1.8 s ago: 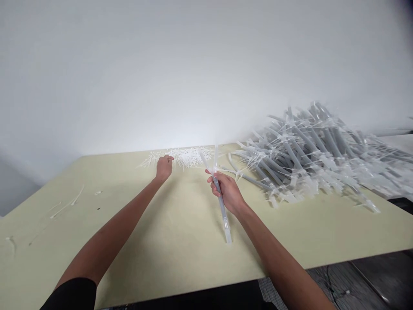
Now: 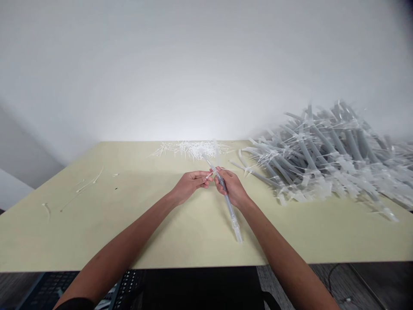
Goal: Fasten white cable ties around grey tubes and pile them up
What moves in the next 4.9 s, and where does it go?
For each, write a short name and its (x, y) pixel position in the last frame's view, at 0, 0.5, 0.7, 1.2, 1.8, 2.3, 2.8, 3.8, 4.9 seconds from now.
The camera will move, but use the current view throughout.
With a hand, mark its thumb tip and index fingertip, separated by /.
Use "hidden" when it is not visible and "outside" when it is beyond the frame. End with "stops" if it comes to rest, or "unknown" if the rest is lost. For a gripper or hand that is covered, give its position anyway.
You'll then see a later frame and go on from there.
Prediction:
left hand: (208, 179)/(212, 175) (208, 178)/(210, 181) (211, 178)/(211, 183) (210, 179)/(210, 183) (207, 175)/(204, 180) (207, 176)/(207, 181) (206, 179)/(202, 182) (209, 175)/(209, 180) (208, 175)/(208, 183)
right hand: (220, 168)/(214, 174) (217, 171)/(216, 176) (216, 172)/(216, 175) (216, 173)/(216, 174) (214, 174)/(213, 175) (212, 178)/(213, 170) (213, 175)/(211, 170) (216, 174)/(210, 176) (217, 172)/(210, 181)

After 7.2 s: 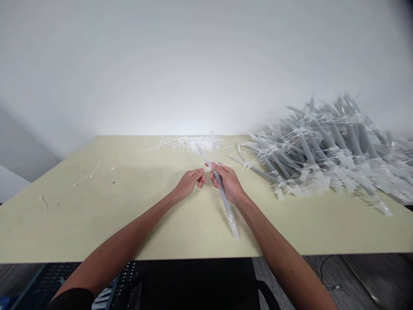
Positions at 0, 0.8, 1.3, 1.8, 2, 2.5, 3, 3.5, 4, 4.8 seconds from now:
grey Y-shaped tube: (221, 186) (222, 184) (219, 185) (217, 185) (217, 185) (218, 185) (220, 183) (227, 182) (228, 172) (226, 173)
white cable tie: hidden hidden hidden hidden hidden hidden hidden hidden (183, 146) (205, 152)
left hand: (203, 170)/(205, 183) (203, 168)/(206, 181) (206, 169)/(207, 176) (207, 170)/(205, 177) (206, 169)/(205, 177) (206, 169)/(206, 176) (206, 172)/(208, 186) (189, 156)/(188, 157) (184, 150)/(183, 150) (209, 153)/(207, 153)
right hand: (216, 163)/(208, 167) (219, 163)/(213, 173) (211, 169)/(208, 178) (211, 169)/(208, 180) (211, 169)/(208, 178) (212, 168)/(207, 179) (213, 166)/(211, 173) (219, 164)/(218, 171) (226, 160)/(222, 158) (225, 160)/(218, 158)

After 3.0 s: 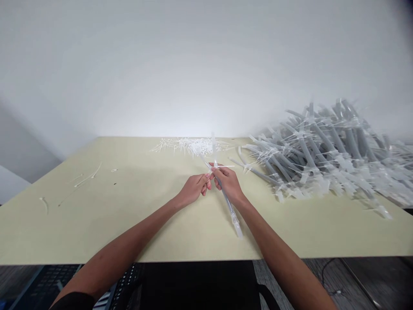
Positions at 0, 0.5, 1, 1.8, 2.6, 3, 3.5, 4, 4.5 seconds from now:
grey Y-shaped tube: (222, 185) (228, 184) (229, 174) (228, 175) (224, 177) (226, 175) (217, 177) stops
white cable tie: hidden hidden (184, 148) (207, 155) (207, 162) (206, 163) (208, 170) stops
left hand: (208, 174)/(209, 188) (191, 158)/(189, 159) (185, 151)/(184, 152) (211, 155)/(209, 155) (202, 158)/(202, 156) (194, 164)/(195, 168) (204, 168)/(206, 174) (202, 168)/(205, 172) (206, 171)/(206, 174)
right hand: (215, 169)/(212, 176) (221, 166)/(219, 173) (227, 163)/(223, 160) (227, 162)/(220, 160) (219, 169)/(214, 164) (227, 162)/(219, 161) (225, 163)/(209, 165) (221, 163)/(209, 169) (217, 166)/(213, 173)

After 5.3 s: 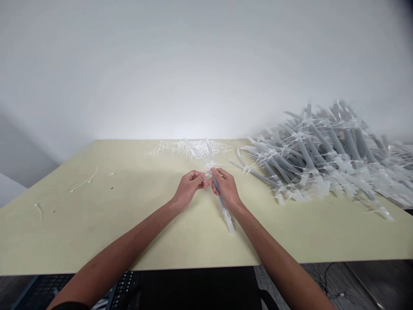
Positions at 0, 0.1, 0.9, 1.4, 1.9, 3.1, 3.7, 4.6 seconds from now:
grey Y-shaped tube: (217, 185) (217, 185) (213, 185) (216, 186) (218, 185) (216, 189) (208, 189) (208, 186)
white cable tie: (208, 176) (208, 175) (202, 173) (204, 174) (205, 179) (205, 177) (200, 175) (201, 172)
left hand: (205, 175)/(204, 180) (205, 176)/(204, 180) (203, 173)/(203, 177) (205, 176)/(205, 181) (203, 178)/(200, 184) (204, 177)/(206, 190) (209, 178)/(213, 183) (202, 173)/(206, 178)

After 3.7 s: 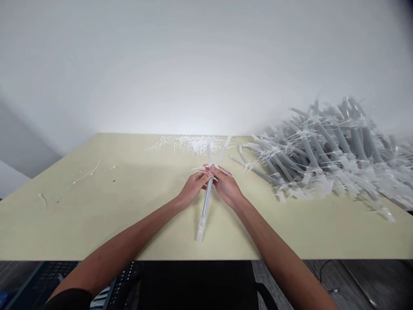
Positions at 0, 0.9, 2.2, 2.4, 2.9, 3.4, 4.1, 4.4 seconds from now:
grey Y-shaped tube: (210, 184) (209, 181) (214, 187) (214, 185) (224, 177) (222, 170) (217, 152) (218, 154)
white cable tie: (201, 170) (203, 167) (204, 175) (204, 174) (214, 165) hidden hidden hidden
white cable tie: hidden hidden hidden hidden hidden (189, 154) (198, 170) (201, 175)
left hand: (211, 174)/(215, 179) (204, 168)/(208, 173) (202, 172)/(207, 183) (203, 172)/(208, 182) (195, 155)/(192, 153) (186, 159)/(187, 159) (203, 172)/(204, 175) (207, 177)/(210, 180)
right hand: (214, 167)/(207, 166) (216, 166)/(207, 165) (212, 172)/(207, 171) (212, 171)/(208, 171) (221, 165)/(217, 161) (219, 162)/(218, 160) (212, 168)/(210, 165) (213, 171)/(212, 172)

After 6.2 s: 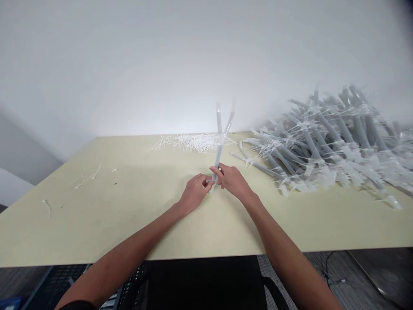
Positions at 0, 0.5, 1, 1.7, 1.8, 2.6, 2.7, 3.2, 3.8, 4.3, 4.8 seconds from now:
grey Y-shaped tube: (219, 152) (223, 151) (220, 149) (219, 150) (218, 151) (216, 155) (217, 155) (212, 154) (211, 156) (213, 158) (214, 158)
white cable tie: (212, 182) (207, 176) (206, 177) (206, 177) (206, 178) (205, 179) (205, 179) (204, 178) (204, 180) stops
left hand: (212, 182)/(213, 183) (207, 176)/(209, 178) (203, 176)/(207, 177) (202, 176)/(201, 179) (202, 175)/(201, 179) (204, 177)/(200, 182) (205, 177)/(200, 182) (203, 175)/(199, 180) (203, 177)/(199, 182) stops
right hand: (213, 169)/(215, 176) (209, 174)/(209, 170) (210, 178)/(211, 170) (208, 178)/(210, 173) (208, 179)/(210, 173) (210, 176)/(209, 174) (209, 176)/(209, 173) (208, 174)/(205, 172) (209, 175)/(206, 174) (208, 176)/(204, 175) (206, 181)/(208, 178)

